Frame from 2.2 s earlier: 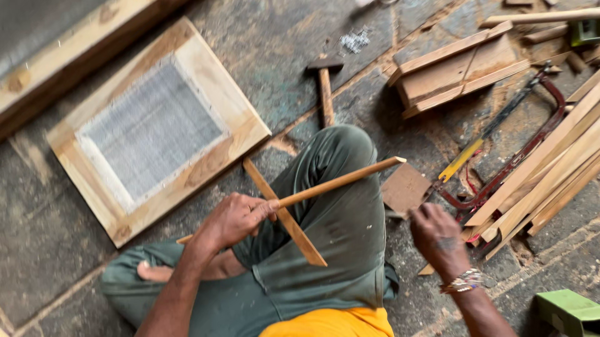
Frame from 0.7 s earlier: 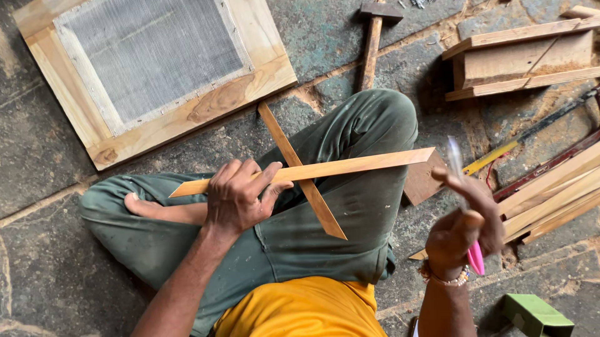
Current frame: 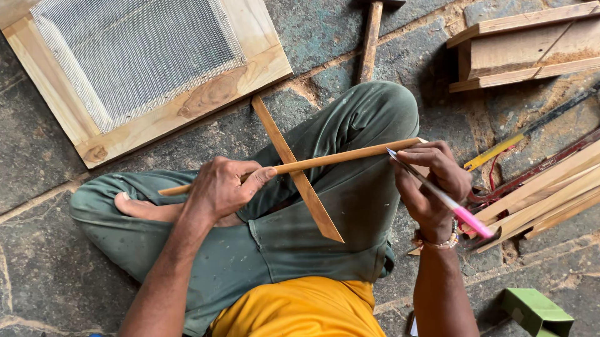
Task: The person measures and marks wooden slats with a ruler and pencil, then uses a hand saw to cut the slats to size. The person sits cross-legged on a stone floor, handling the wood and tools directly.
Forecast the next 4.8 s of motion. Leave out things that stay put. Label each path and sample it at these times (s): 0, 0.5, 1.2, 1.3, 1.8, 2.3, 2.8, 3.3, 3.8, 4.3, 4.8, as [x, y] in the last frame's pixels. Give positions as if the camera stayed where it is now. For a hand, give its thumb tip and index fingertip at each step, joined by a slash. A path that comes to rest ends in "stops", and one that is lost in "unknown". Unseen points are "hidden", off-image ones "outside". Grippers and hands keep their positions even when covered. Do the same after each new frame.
long wooden slat with mitred ends: [292, 167] [287, 159] [288, 159] [288, 159] [287, 158] [273, 139] outside outside outside outside outside
pen with pink cap: [441, 194] [439, 196] [426, 193] [424, 192] [425, 193] [436, 186] [547, 225] [477, 185] [436, 168] [418, 157] [418, 157]
red hacksaw: [539, 150] [539, 150] [539, 150] [539, 150] [539, 150] [539, 150] [539, 150] [539, 150] [539, 150] [539, 150] [516, 172]
left hand: [272, 171]/[264, 175] [266, 170]/[255, 153] [267, 167]/[252, 157] [267, 167]/[251, 159] [266, 167]/[250, 161] [274, 139]/[254, 139] [482, 177]/[497, 150] [486, 107]/[488, 100] [523, 81]/[517, 77] [519, 66]/[551, 28] [528, 68]/[528, 39]
right hand: [399, 162]/[405, 152] [394, 165]/[395, 160] [392, 163]/[389, 155] [390, 164]/[387, 156] [390, 160]/[388, 154] [408, 155]/[407, 141] [488, 172]/[501, 160] [461, 165]/[496, 160] [438, 169]/[463, 150] [465, 181]/[495, 153] [465, 215]/[471, 224]

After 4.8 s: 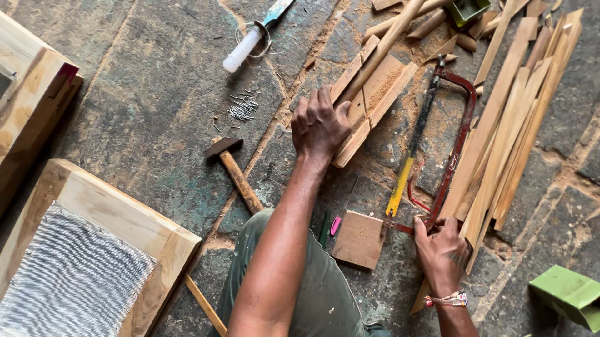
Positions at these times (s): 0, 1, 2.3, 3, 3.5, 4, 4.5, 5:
long wooden slat with mitred ends: [382, 51] [373, 48] [362, 44] [375, 37] [373, 40] [359, 57] [355, 61] [360, 61]
red hacksaw: [434, 148] [451, 162] [386, 109] [371, 121] [370, 122] [371, 113] [368, 116] [366, 94]
left hand: [344, 105]/[325, 90] [342, 111]/[341, 102] [339, 101]/[324, 94] [340, 103]/[326, 96] [340, 102]/[325, 97] [337, 104]/[323, 100] [337, 104]/[323, 98] [335, 104]/[327, 89]
right hand: [420, 221]/[432, 223] [465, 217]/[467, 218] [394, 188]/[396, 177] [378, 187]/[391, 169] [379, 187]/[387, 167] [383, 182]/[392, 165] [378, 182]/[386, 164] [371, 156]/[381, 138]

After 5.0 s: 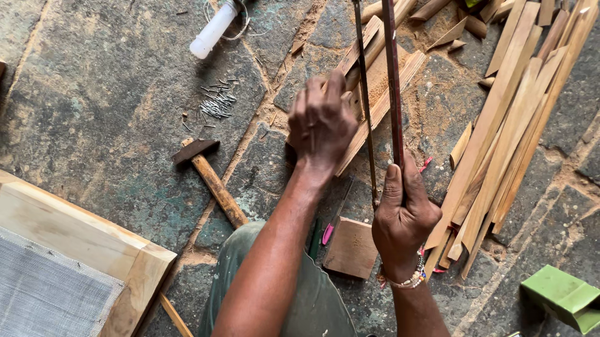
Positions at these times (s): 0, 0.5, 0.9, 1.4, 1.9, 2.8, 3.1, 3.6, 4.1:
long wooden slat with mitred ends: [377, 42] [368, 53] [364, 55] [360, 53] [362, 54] [368, 46] [367, 39] [373, 50] [373, 41]
red hacksaw: [382, 84] [382, 89] [373, 81] [368, 78] [361, 62] [363, 64] [367, 104] [374, 119] [375, 93]
left hand: [342, 95]/[334, 77] [349, 80]/[327, 66] [345, 82]/[323, 68] [337, 84]/[326, 67] [335, 79]/[320, 71] [337, 79]/[318, 66] [339, 73]/[318, 61] [343, 80]/[325, 68] [343, 80]/[326, 67]
right hand: [393, 171]/[406, 149] [401, 172]/[408, 146] [391, 169]/[399, 144] [387, 162]/[397, 139] [381, 155]/[393, 130] [383, 149]/[388, 126] [389, 187]/[398, 158] [391, 200]/[400, 171] [391, 186]/[401, 161]

